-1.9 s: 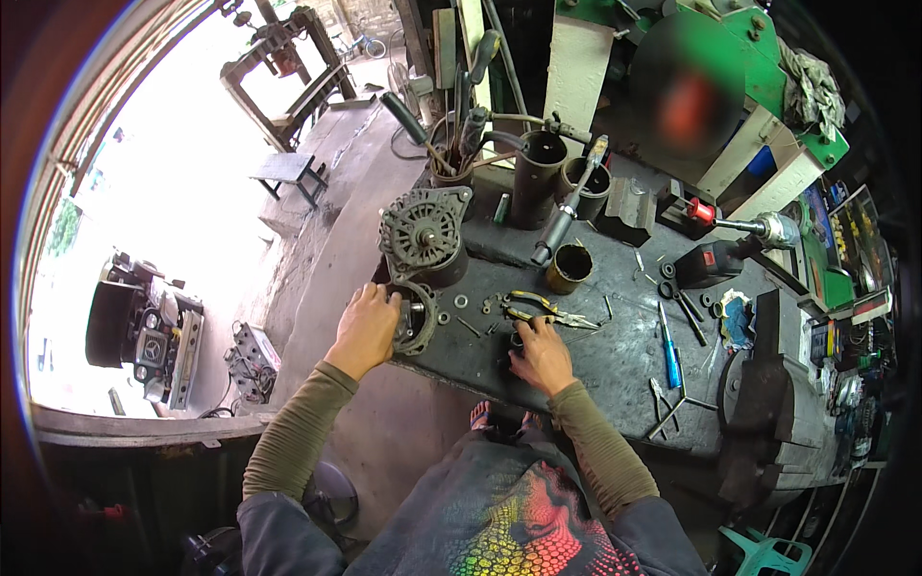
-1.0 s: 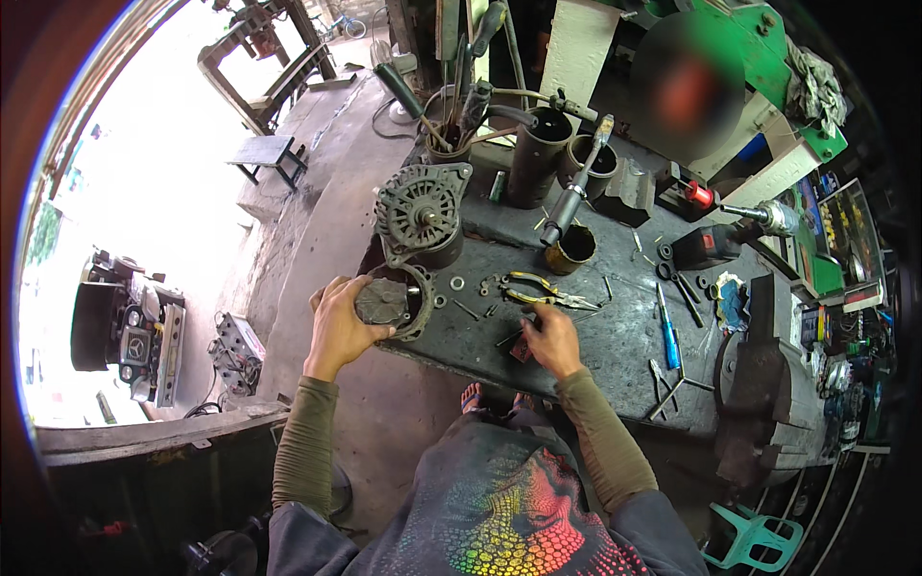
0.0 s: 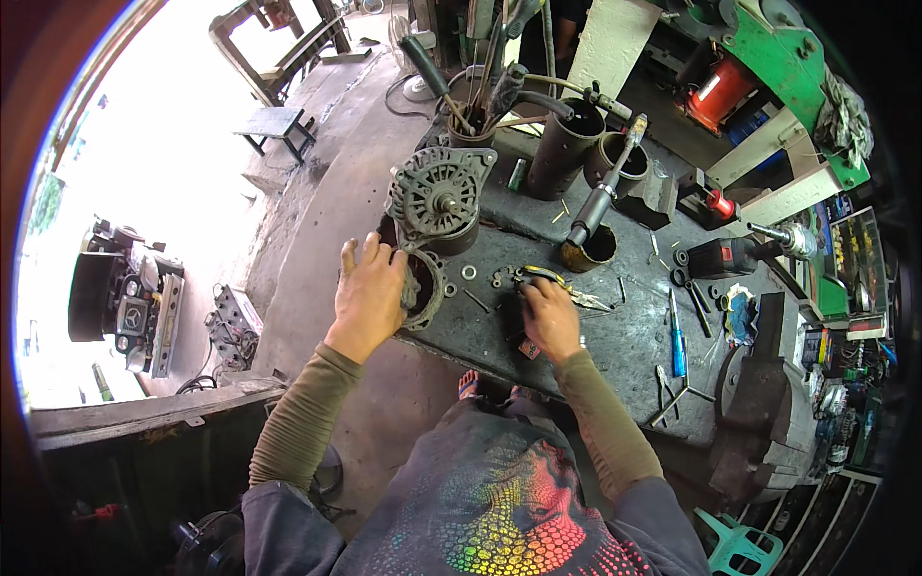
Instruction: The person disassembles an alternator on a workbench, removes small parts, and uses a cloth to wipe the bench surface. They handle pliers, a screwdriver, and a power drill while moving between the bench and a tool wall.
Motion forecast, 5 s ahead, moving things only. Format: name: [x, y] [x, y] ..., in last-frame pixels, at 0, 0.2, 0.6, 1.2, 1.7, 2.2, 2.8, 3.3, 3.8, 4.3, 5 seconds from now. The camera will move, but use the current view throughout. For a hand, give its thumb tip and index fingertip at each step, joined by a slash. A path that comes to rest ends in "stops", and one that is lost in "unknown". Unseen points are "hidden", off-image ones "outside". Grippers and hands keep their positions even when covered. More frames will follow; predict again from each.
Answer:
round alternator rotor: [406, 288] [394, 290] [351, 296] [346, 316] [353, 313] [366, 305] [350, 312] [362, 302] [352, 299] [364, 302] [384, 301]
left hand: [397, 309]/[398, 257] [395, 321]/[384, 264] [357, 328]/[323, 279] [362, 340]/[319, 305] [368, 337]/[326, 301] [379, 331]/[341, 294] [364, 337]/[322, 303] [377, 326]/[338, 296] [368, 323]/[328, 293] [381, 325]/[340, 292] [387, 329]/[362, 280]
right hand: [530, 307]/[529, 293] [528, 298]/[522, 284] [529, 301]/[526, 289] [523, 302]/[514, 285] [492, 297]/[498, 280] [486, 314]/[498, 293] [505, 305]/[511, 292] [485, 289]/[482, 287] [467, 276]/[472, 269] [472, 278]/[475, 263] [455, 298]/[467, 287]

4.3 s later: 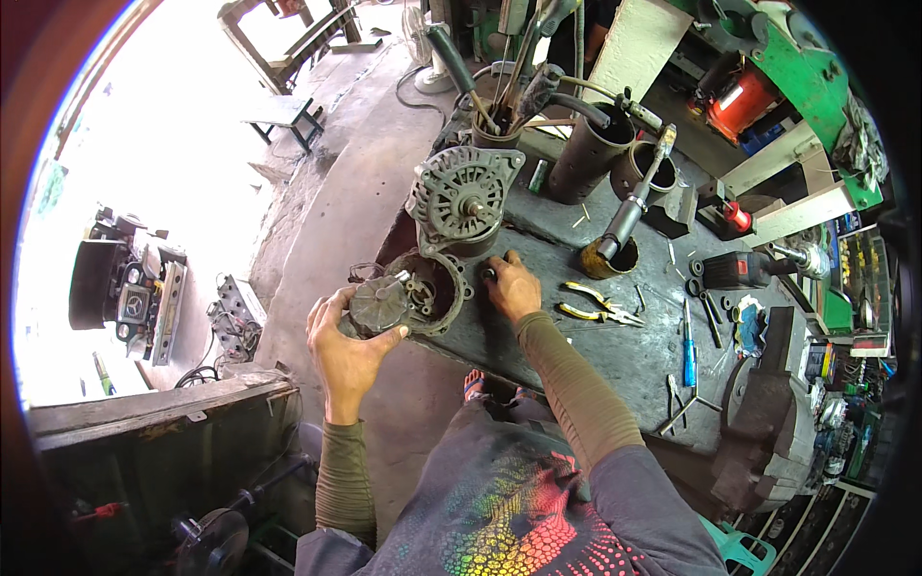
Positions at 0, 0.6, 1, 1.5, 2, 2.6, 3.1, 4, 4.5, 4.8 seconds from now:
round alternator rotor: [379, 304] [400, 304] [408, 294] [436, 283] [425, 289] stops
yellow tin can: [611, 255] [611, 255] [611, 255] [611, 255] [611, 255] [611, 255] [611, 255] [611, 255] [600, 259] [537, 275]
long thin bolt: hidden hidden hidden [532, 329] [533, 325] [654, 146] [721, 9] [730, 16] [730, 16] hidden
left hand: [398, 330]/[355, 295] [404, 334]/[379, 283] [409, 326]/[404, 268] [454, 317]/[463, 282] [520, 341]/[516, 331] [665, 189]/[654, 177] [723, 24]/[712, 22] [557, 297]/[539, 280] [596, 280]/[574, 250] [528, 291]/[500, 263]
right hand: [488, 280]/[492, 265] [473, 302]/[485, 290] [524, 301]/[536, 295] [579, 335]/[578, 325] [624, 327]/[631, 317] [790, 180]/[789, 179] [765, 42]/[764, 49] [675, 316]/[668, 311] [634, 294]/[632, 291] [661, 317]/[659, 315]

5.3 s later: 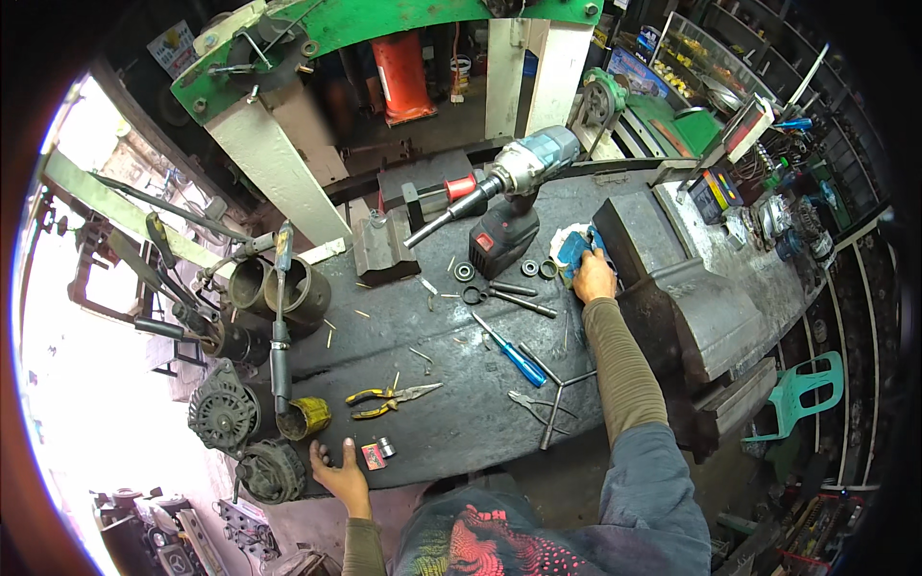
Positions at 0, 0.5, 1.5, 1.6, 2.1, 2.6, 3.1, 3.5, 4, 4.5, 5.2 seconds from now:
small tape roll: [547, 269] [547, 269] [547, 269] [547, 269] [547, 272] [544, 286] [541, 302] [577, 375] [596, 500] [657, 529] outside
ball bearing: [464, 271] [464, 271] [464, 271] [464, 271] [464, 271] [464, 271] [462, 272] [453, 270] [550, 484] [593, 507] hidden
small ball bearing: [529, 268] [529, 268] [529, 268] [529, 268] [529, 268] [530, 268] [556, 308] [588, 385] [587, 497] hidden hidden
left hand: [346, 442]/[319, 441] [382, 438]/[364, 426] [329, 502]/[324, 497] [333, 502]/[328, 497] [363, 447]/[355, 435] [385, 467]/[379, 457] [450, 295]/[462, 279] [449, 279]/[448, 266] [536, 467]/[546, 467] [592, 492]/[598, 495] [662, 448]/[652, 443]
right hand: [581, 270]/[585, 259] [569, 292]/[575, 284] [318, 47]/[334, 33] [308, 59]/[325, 44] [538, 293]/[540, 270] [529, 265]/[538, 260] [530, 310]/[530, 292] [557, 390]/[568, 363] [572, 497]/[585, 476] [640, 529]/[653, 514] outside

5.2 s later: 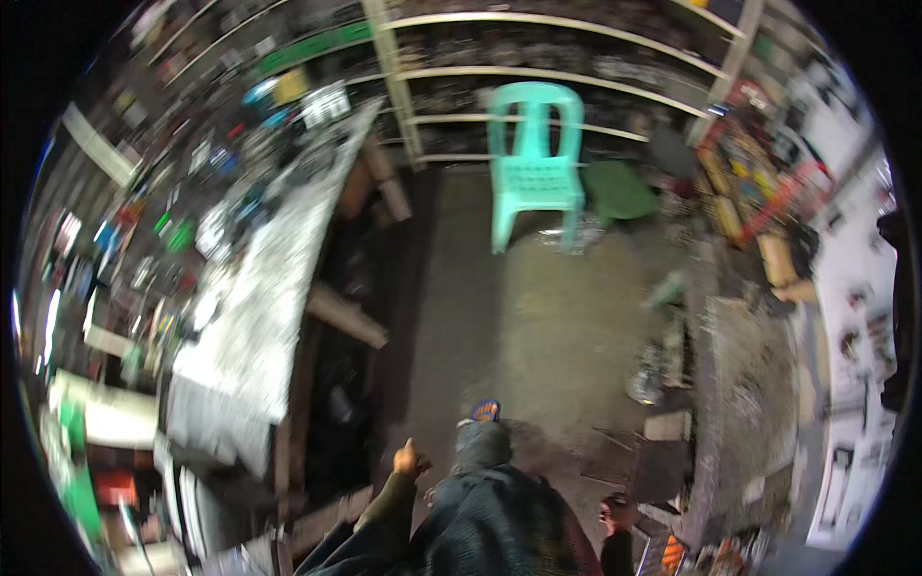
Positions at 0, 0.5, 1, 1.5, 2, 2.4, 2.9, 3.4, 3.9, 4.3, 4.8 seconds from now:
Y-shaped socket wrench: [244, 550] [244, 550] [244, 550] [244, 550] [244, 550] [244, 550] [244, 550] [244, 550] [244, 550] [255, 547] [225, 565]
small tape roll: [595, 501] [692, 434] [807, 476] [848, 512] hidden hidden hidden hidden hidden hidden hidden
left hand: [417, 441]/[416, 441] [525, 275]/[524, 285] [653, 266]/[652, 271] [684, 303]/[680, 306] [699, 313]/[690, 311] [726, 334]/[719, 333] [733, 409]/[726, 409] [687, 469]/[679, 462] [524, 568]/[525, 561] outside outside
right hand: [608, 500]/[612, 495] [680, 428]/[682, 440] [798, 471]/[798, 480] [844, 507]/[841, 518] unknown

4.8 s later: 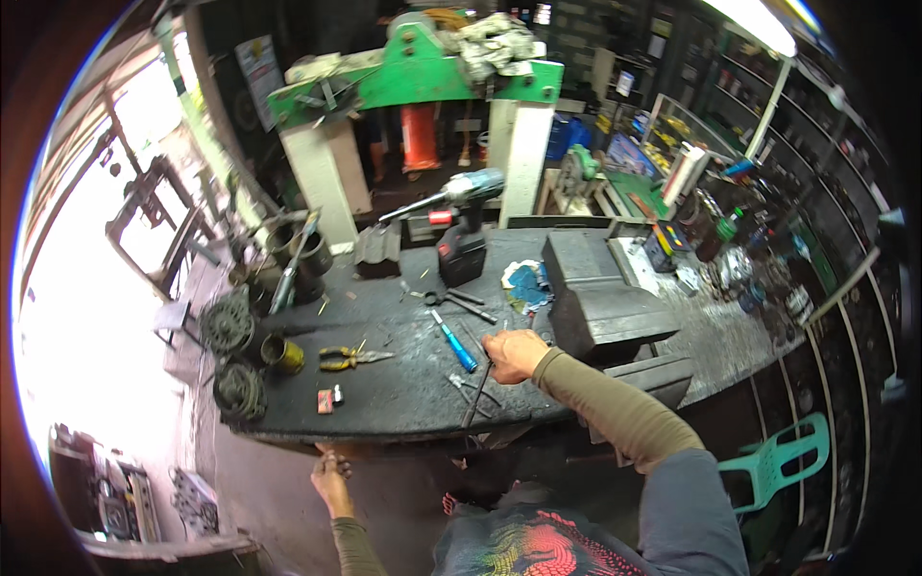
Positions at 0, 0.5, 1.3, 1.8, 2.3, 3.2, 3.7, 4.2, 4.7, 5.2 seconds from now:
Y-shaped socket wrench: [487, 367] [759, 267] [762, 221] [740, 215] hidden hidden hidden hidden hidden hidden
pair of dark metal rods: [470, 304] [470, 304] [470, 304] [470, 304] [470, 304] [470, 304] [470, 304] [470, 304] [479, 320] [472, 323]
thin silver metal tool: [504, 338] [504, 338] [504, 338] [504, 338] [504, 338] [504, 338] [504, 364] [505, 396] [694, 420] hidden
left hand: [332, 457]/[337, 454] [439, 421]/[432, 413] [535, 514]/[531, 517] [622, 498]/[618, 501] [620, 520]/[615, 522] [467, 572]/[463, 568] [393, 568]/[398, 571] [381, 372]/[379, 363] [466, 310]/[467, 305] [461, 333]/[455, 326]
right hand: [493, 370]/[499, 352] [753, 266]/[753, 269] [772, 241]/[770, 234] [749, 228]/[748, 219] [760, 221]/[764, 212] [413, 413]/[407, 401] [494, 356]/[489, 349] [497, 402]/[508, 387] [715, 432]/[725, 406] [731, 382]/[737, 360]

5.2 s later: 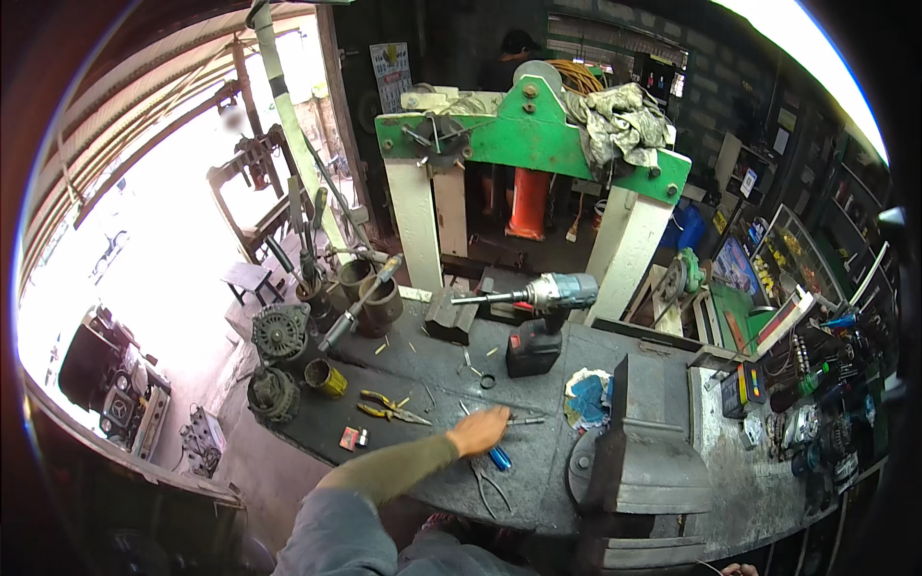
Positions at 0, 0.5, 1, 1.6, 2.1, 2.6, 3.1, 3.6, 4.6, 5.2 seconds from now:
pair of dark metal rods: [519, 420] [390, 163] [429, 120] [361, 106] [567, 269] [763, 535] [748, 517] [723, 532] outside hidden
thin silver metal tool: hidden hidden hidden outside outside outside [865, 464] [861, 341] hidden hidden
left hand: [504, 426]/[502, 416] [401, 167]/[405, 175] [433, 122]/[422, 129] [367, 98]/[379, 108] [569, 275]/[590, 287] [763, 540]/[754, 535] [751, 521]/[744, 521] [723, 539]/[717, 540] outside outside
right hand: outside/[745, 565] outside outside outside outside outside [860, 466]/[862, 459] [858, 341]/[860, 337] [846, 335]/[849, 327] outside

